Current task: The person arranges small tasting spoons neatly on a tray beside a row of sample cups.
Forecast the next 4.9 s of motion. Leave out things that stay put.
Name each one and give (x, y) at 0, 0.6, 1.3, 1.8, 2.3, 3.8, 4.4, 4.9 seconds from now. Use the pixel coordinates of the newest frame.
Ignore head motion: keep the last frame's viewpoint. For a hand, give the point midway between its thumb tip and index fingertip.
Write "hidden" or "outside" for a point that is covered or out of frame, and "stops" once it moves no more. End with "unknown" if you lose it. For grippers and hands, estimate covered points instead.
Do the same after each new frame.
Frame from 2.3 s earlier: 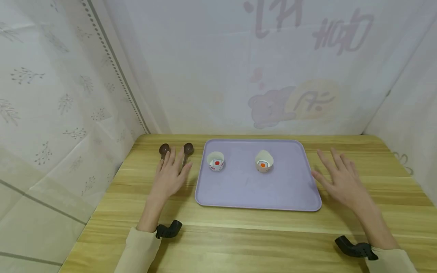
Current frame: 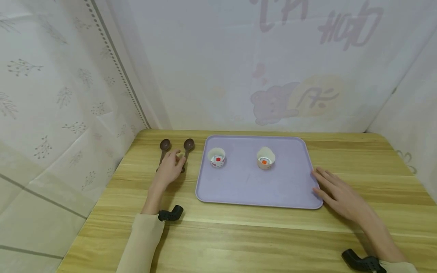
dark brown plastic spoon: (187, 152) (187, 152) (187, 151) (188, 151) (187, 152) (186, 145) (187, 142) (189, 141)
left hand: (176, 154) (179, 153) (180, 154) (181, 156) (180, 158) (181, 151) (182, 149) (184, 147)

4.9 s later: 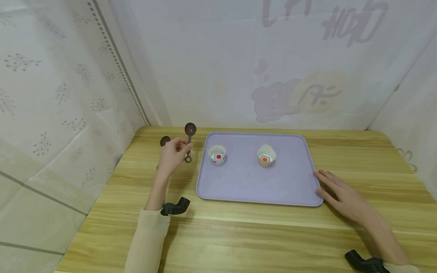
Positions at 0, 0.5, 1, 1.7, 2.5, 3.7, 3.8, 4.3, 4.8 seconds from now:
dark brown plastic spoon: (190, 138) (193, 137) (198, 137) (204, 136) (208, 135) (215, 136) (216, 136) (218, 137) (223, 139)
left hand: (185, 144) (188, 144) (193, 144) (200, 143) (204, 142) (211, 143) (212, 144) (214, 145) (219, 148)

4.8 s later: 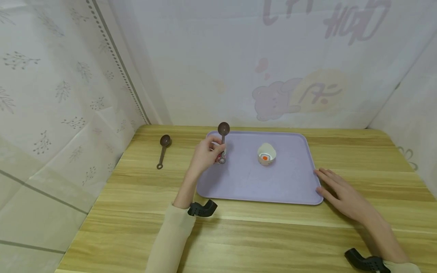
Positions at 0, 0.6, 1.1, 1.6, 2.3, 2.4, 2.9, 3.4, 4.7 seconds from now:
dark brown plastic spoon: (223, 138) (227, 139) (229, 142) (231, 143) (235, 147) (235, 147) (238, 149) (239, 151) (239, 154)
left hand: (219, 146) (223, 147) (225, 149) (226, 150) (231, 153) (231, 154) (234, 157) (234, 159) (234, 162)

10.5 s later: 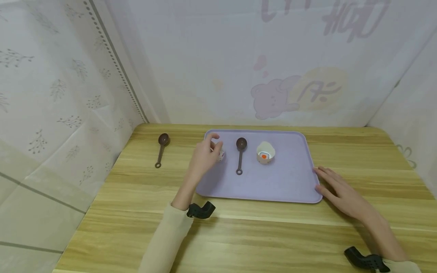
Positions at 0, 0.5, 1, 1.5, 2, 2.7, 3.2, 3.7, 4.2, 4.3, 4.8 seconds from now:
left hand: (215, 140) (207, 139) (199, 140) (192, 141) (186, 142) (177, 143) (170, 142) (165, 143) (158, 143) (157, 143) (153, 144)

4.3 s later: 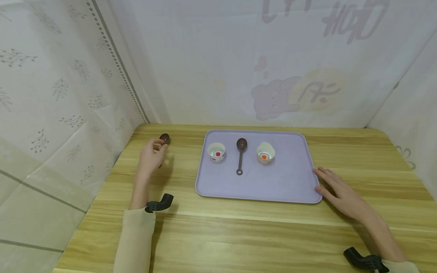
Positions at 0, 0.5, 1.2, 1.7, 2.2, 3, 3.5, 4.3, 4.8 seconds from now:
left hand: (158, 143) (154, 144) (151, 149) (152, 150) (153, 152) (155, 154) (155, 155) (156, 153) (157, 151)

